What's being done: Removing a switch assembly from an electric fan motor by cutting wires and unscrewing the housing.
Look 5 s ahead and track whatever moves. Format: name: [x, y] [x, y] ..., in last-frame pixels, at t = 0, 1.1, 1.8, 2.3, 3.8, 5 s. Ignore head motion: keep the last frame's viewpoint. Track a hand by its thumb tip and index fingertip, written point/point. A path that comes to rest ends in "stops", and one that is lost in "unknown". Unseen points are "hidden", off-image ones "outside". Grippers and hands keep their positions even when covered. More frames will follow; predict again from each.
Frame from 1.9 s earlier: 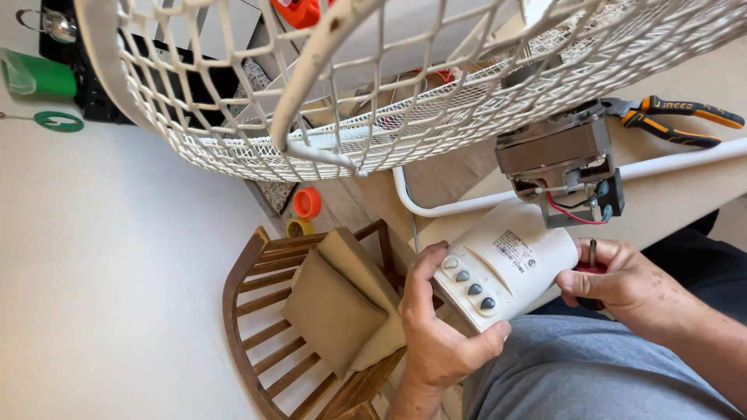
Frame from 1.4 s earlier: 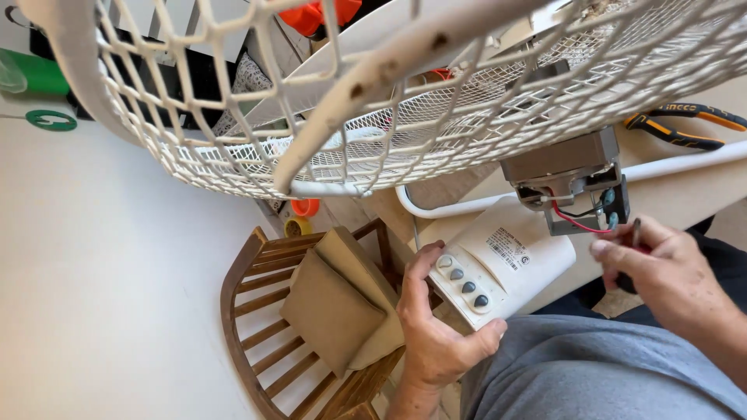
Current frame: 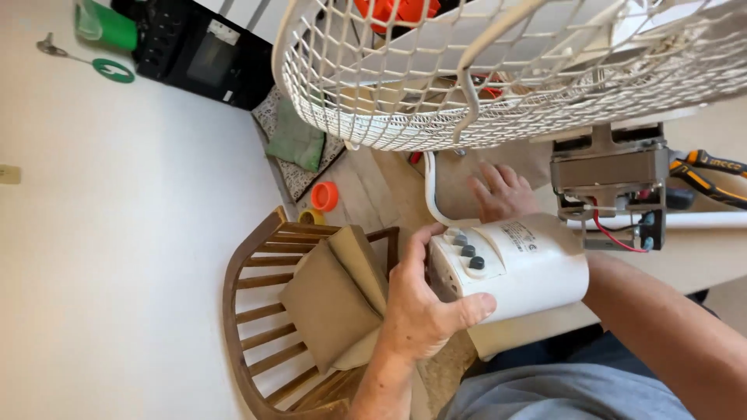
white plastic motor housing: [516, 266] [543, 282] [560, 294] [558, 288] [553, 270] [552, 267]
four-button switch assembly: [469, 251] [517, 304] [527, 312] [528, 309] [504, 278] [502, 275]
thin screwdriver with clear gray handle: hidden [653, 354] [597, 355] [584, 351] [560, 319] [561, 319]
left hand: [489, 300]/[448, 227] [525, 346]/[478, 255] [538, 354]/[490, 262] [537, 348]/[491, 259] [547, 325]/[483, 259] [542, 320]/[484, 258]
right hand: [478, 207]/[472, 181] [657, 364]/[638, 356] [631, 384]/[593, 342] [624, 379]/[586, 339] [578, 342]/[558, 313] [582, 335]/[554, 316]

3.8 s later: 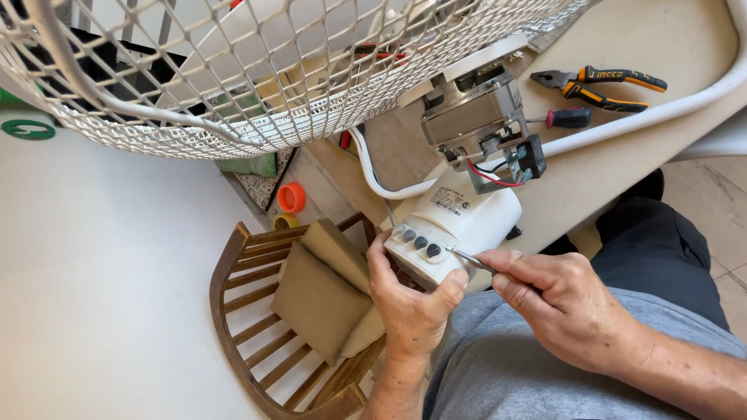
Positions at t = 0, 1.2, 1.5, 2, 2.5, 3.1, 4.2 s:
white plastic motor housing: [459, 222] [456, 219] [455, 217] [452, 215] [436, 216] [421, 225] [429, 233]
four-button switch assembly: [418, 241] [414, 239] [414, 238] [414, 237] [428, 252] [428, 274] [434, 295]
thin screwdriver with clear gray handle: [481, 264] [482, 264] [482, 268] [488, 268] [493, 242] [434, 245] [430, 269]
left hand: [459, 275]/[400, 229] [452, 272]/[400, 227] [453, 270]/[402, 228] [451, 270]/[394, 222] [447, 269]/[382, 224] [446, 288]/[397, 236] [441, 296]/[414, 250]
right hand: [499, 281]/[480, 259] [499, 274]/[479, 262] [495, 279]/[479, 261] [503, 281]/[484, 262] [506, 260]/[495, 230] [463, 240]/[449, 231] [448, 261]/[464, 250]

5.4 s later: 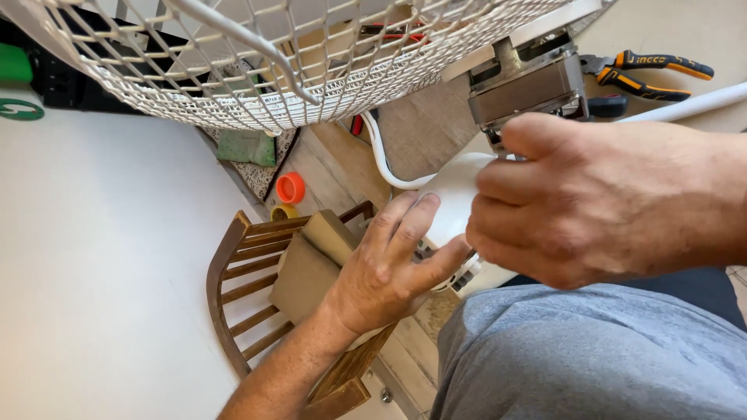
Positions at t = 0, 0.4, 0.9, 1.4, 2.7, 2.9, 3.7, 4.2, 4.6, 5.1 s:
white plastic motor housing: [455, 204] [463, 203] [462, 201] [444, 206] [481, 221] [495, 224] [510, 221] [515, 217] [514, 197] [509, 202]
four-button switch assembly: [465, 274] [464, 265] [462, 268] hidden [459, 256] [467, 255] [496, 258] [491, 252] [515, 251] [528, 253]
thin screwdriver with clear gray handle: hidden [482, 229] [481, 230] hidden [525, 211] [536, 240] [542, 249] [558, 239] [545, 245] [552, 240]
left hand: [436, 245]/[466, 234] [432, 248]/[455, 231] [433, 244]/[463, 236] [443, 238]/[467, 244] [483, 293]/[433, 213] [488, 291]/[437, 214] [506, 289]/[463, 224] [512, 290]/[457, 214] [537, 280]/[477, 219] [523, 260]/[469, 223]
right hand: [480, 229]/[515, 227] [497, 206]/[505, 196] [494, 214]/[510, 206] [487, 241]/[512, 235] [546, 217]/[539, 194] [559, 256]/[551, 230] [605, 280]/[566, 241] [587, 252]/[570, 228] [509, 295]/[526, 219] [517, 281]/[533, 227]

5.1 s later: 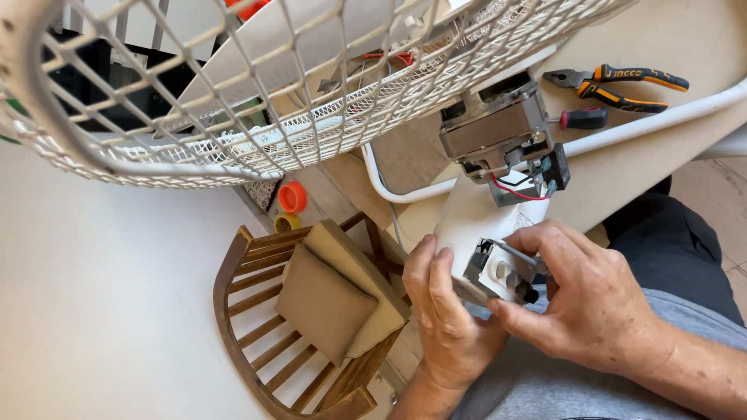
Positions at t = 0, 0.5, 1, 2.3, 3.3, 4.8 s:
white plastic motor housing: [484, 231] [484, 236] [484, 238] [466, 245] [470, 243] [467, 222]
four-button switch assembly: [509, 275] [519, 279] [536, 264] [517, 273] [507, 282] [491, 259]
thin screwdriver with clear gray handle: [532, 262] [557, 267] [580, 242] [579, 279] [533, 271] [514, 243]
left hand: [499, 288]/[447, 252] [514, 294]/[445, 255] [486, 296]/[430, 255] [510, 311]/[445, 255] [488, 299]/[439, 262] [479, 279]/[436, 244]
right hand: [500, 303]/[513, 250] [508, 310]/[526, 263] [539, 289]/[525, 235] [524, 313]/[518, 247] [514, 302]/[495, 249] [491, 286]/[489, 230]

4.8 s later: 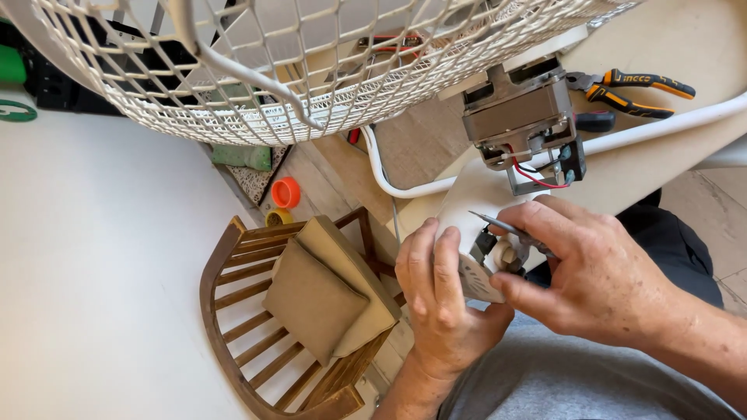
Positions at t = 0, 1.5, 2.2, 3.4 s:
white plastic motor housing: [484, 212] [487, 221] [485, 224] [445, 272]
four-button switch assembly: [502, 253] [500, 267] [494, 262] [523, 239]
thin screwdriver with clear gray handle: [525, 238] [523, 250] [512, 268] [552, 243]
left hand: [494, 270]/[452, 232] [496, 271]/[451, 239] [497, 274]/[446, 240] [410, 333]/[387, 255]
right hand: [501, 280]/[501, 224] [507, 285]/[510, 232] [508, 292]/[479, 238] [524, 244]/[509, 209]

